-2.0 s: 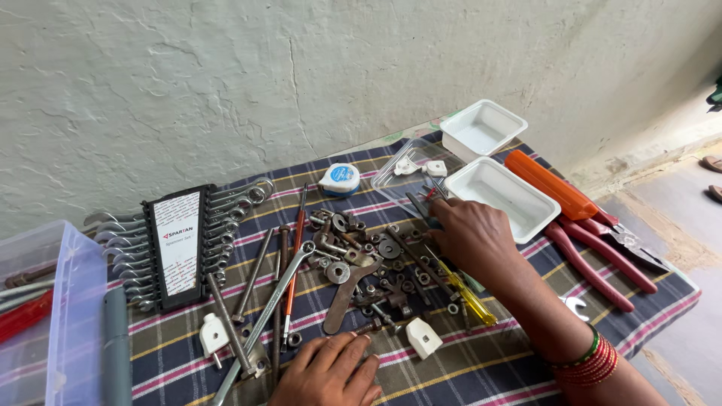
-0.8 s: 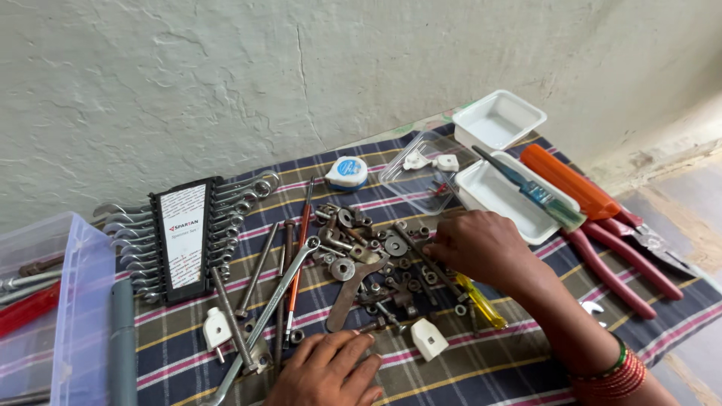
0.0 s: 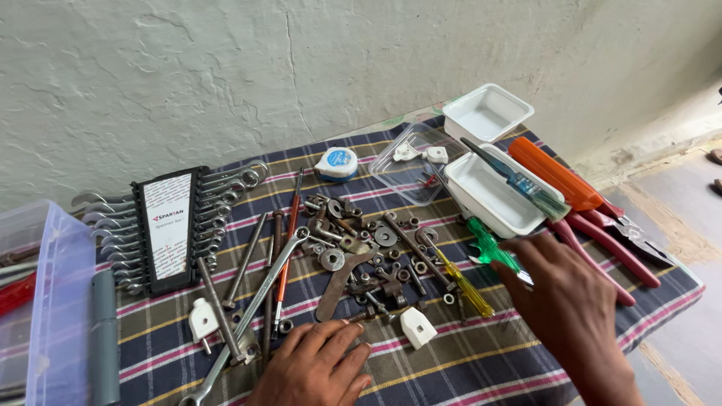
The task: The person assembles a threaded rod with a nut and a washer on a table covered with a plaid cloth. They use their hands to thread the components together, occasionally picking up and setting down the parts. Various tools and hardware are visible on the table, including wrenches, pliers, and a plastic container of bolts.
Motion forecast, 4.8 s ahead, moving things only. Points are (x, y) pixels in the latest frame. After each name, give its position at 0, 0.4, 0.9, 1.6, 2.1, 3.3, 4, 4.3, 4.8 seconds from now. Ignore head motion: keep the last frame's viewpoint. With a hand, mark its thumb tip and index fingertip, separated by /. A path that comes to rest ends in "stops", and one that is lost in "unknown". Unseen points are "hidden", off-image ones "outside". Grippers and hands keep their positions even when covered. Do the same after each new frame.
dark threaded rod: (419, 250) (419, 250) (417, 241) (416, 259) (404, 219) (303, 289) (304, 304) stops
long silver ring spanner: (248, 316) (248, 316) (248, 316) (247, 296) (237, 291) (242, 300) stops
silver open-end wrench: (523, 276) (531, 264) (517, 287) stops
green-handled screwdriver: (483, 239) (504, 225) (480, 239) stops
left hand: (368, 386)/(362, 351) (382, 379)/(379, 346) (393, 379)/(381, 346) (254, 309)/(230, 305) (239, 322)/(224, 323) (288, 319)/(280, 312) (297, 327)/(285, 318) stops
right hand: (496, 264)/(510, 245) (508, 266)/(523, 253) (429, 264)/(437, 231) (403, 209)/(406, 203) (429, 160)/(418, 154) (396, 252)/(383, 248) (368, 266)/(357, 250) (368, 268)/(355, 251) (364, 274)/(351, 254)

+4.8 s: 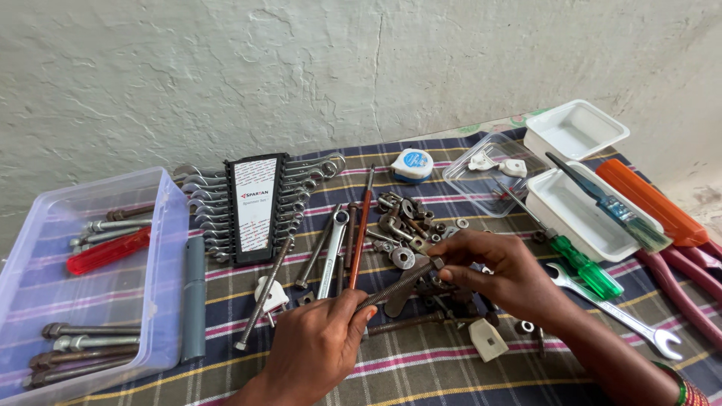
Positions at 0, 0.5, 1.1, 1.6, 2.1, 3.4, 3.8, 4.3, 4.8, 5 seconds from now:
dark threaded rod: (395, 288) (397, 291) (399, 294) (399, 295) (404, 301) (398, 300) stops
small hex nut: (438, 263) (442, 269) (441, 273) (440, 276) (443, 283) (435, 281) (434, 284) (432, 286) stops
left hand: (373, 312)/(362, 303) (372, 318)/(362, 302) (375, 316)/(364, 304) (378, 317)/(366, 305) (381, 323)/(369, 310) (378, 320)/(365, 312) (379, 321)/(366, 312) stops
right hand: (443, 274)/(429, 253) (466, 247)/(443, 261) (478, 244)/(441, 261) (463, 250)/(439, 262) (457, 265)/(428, 268) (464, 269)/(434, 259) (470, 270)/(434, 270) (464, 256)/(435, 261) (458, 262)/(435, 252) (446, 284)/(424, 276)

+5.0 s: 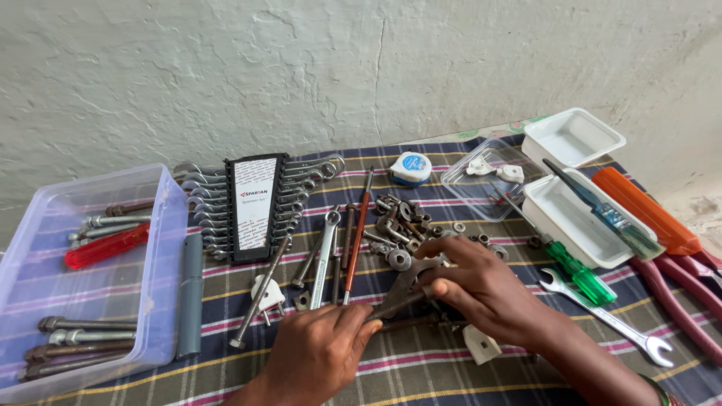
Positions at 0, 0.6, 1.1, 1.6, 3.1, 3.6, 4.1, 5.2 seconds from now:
small hex nut: (429, 291) (425, 295) (421, 293) (424, 297) (415, 300) stops
right hand: (445, 285)/(423, 277) (443, 300)/(421, 278) (453, 289)/(432, 264) (432, 294)/(421, 273) (431, 293)/(415, 273) (427, 315)/(412, 280) (425, 326)/(406, 285) (417, 320)/(418, 288)

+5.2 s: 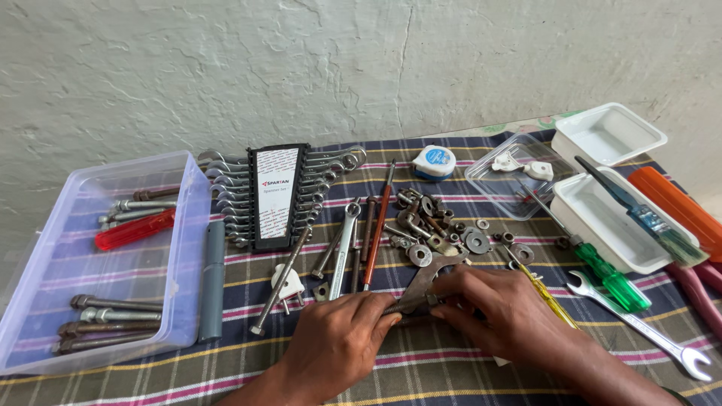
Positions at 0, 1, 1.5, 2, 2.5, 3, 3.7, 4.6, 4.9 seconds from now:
dark threaded rod: (411, 304) (413, 308) (411, 310) (416, 320) (413, 309) (411, 309) (413, 314) stops
small hex nut: (432, 300) (433, 302) (432, 305) (436, 318) (431, 304) (428, 304) (427, 308) (428, 315) (428, 316)
right hand: (437, 318)/(440, 285) (440, 323)/(438, 293) (437, 323)/(432, 291) (431, 344)/(433, 311) (436, 333)/(436, 291) (435, 333)/(432, 285) (433, 345)/(429, 290) (434, 348)/(428, 302) (436, 346)/(428, 300)

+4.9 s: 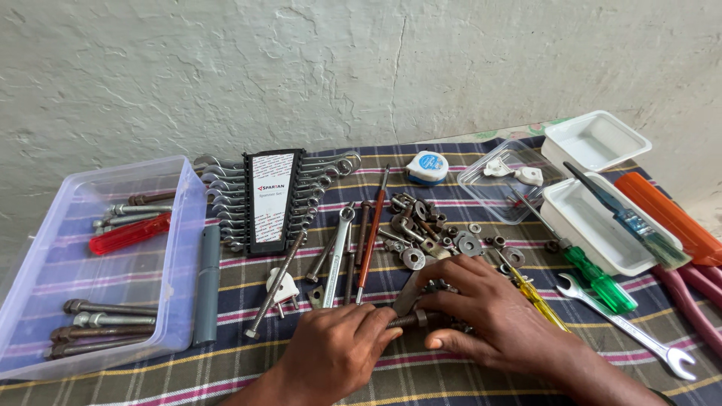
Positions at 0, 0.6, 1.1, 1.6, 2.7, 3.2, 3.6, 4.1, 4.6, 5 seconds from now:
small hex nut: (421, 318) (418, 317) (417, 318) (415, 316) (412, 311) (400, 320) (399, 323) (389, 327) (395, 325) (397, 325)
left hand: (394, 335)/(386, 313) (394, 336)/(386, 315) (393, 335)/(385, 314) (392, 333)/(383, 312) (393, 326)/(385, 305) (405, 340)/(386, 299) (406, 343)/(389, 304) (387, 311)/(378, 280) (399, 342)/(390, 292) (399, 343)/(393, 296)
right hand: (428, 347)/(421, 302) (424, 354)/(419, 312) (423, 358)/(416, 311) (424, 355)/(419, 311) (418, 333)/(413, 299) (419, 337)/(422, 314) (421, 338)/(419, 311) (413, 348)/(412, 322) (422, 341)/(420, 313) (424, 338)/(422, 314)

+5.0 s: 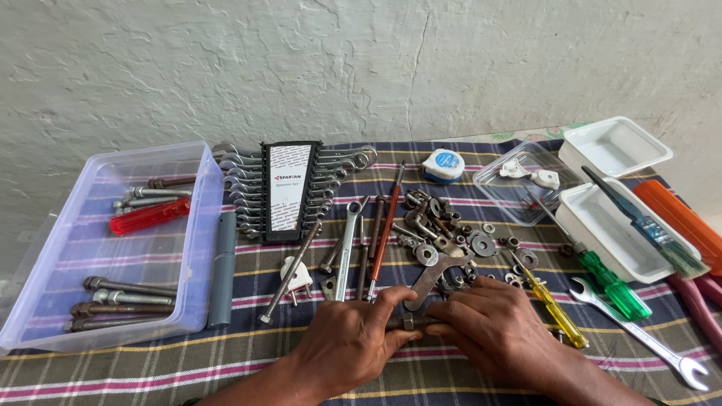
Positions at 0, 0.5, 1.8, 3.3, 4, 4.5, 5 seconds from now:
dark threaded rod: (419, 321) (414, 324) (419, 317) (421, 306) (422, 307) (423, 310) (427, 318)
small hex nut: (408, 321) (401, 323) (402, 317) (404, 306) (404, 306) (402, 308) (405, 315)
left hand: (410, 340)/(406, 293) (414, 336)/(395, 275) (404, 314)/(399, 280) (412, 328)/(397, 278) (405, 323)/(395, 287) (404, 313)/(398, 286) (407, 319)/(402, 290)
right hand: (436, 335)/(435, 312) (432, 345)/(429, 313) (435, 334)/(442, 314) (450, 317)/(446, 294) (449, 320)/(448, 297) (449, 319)/(446, 296) (449, 323)/(449, 301)

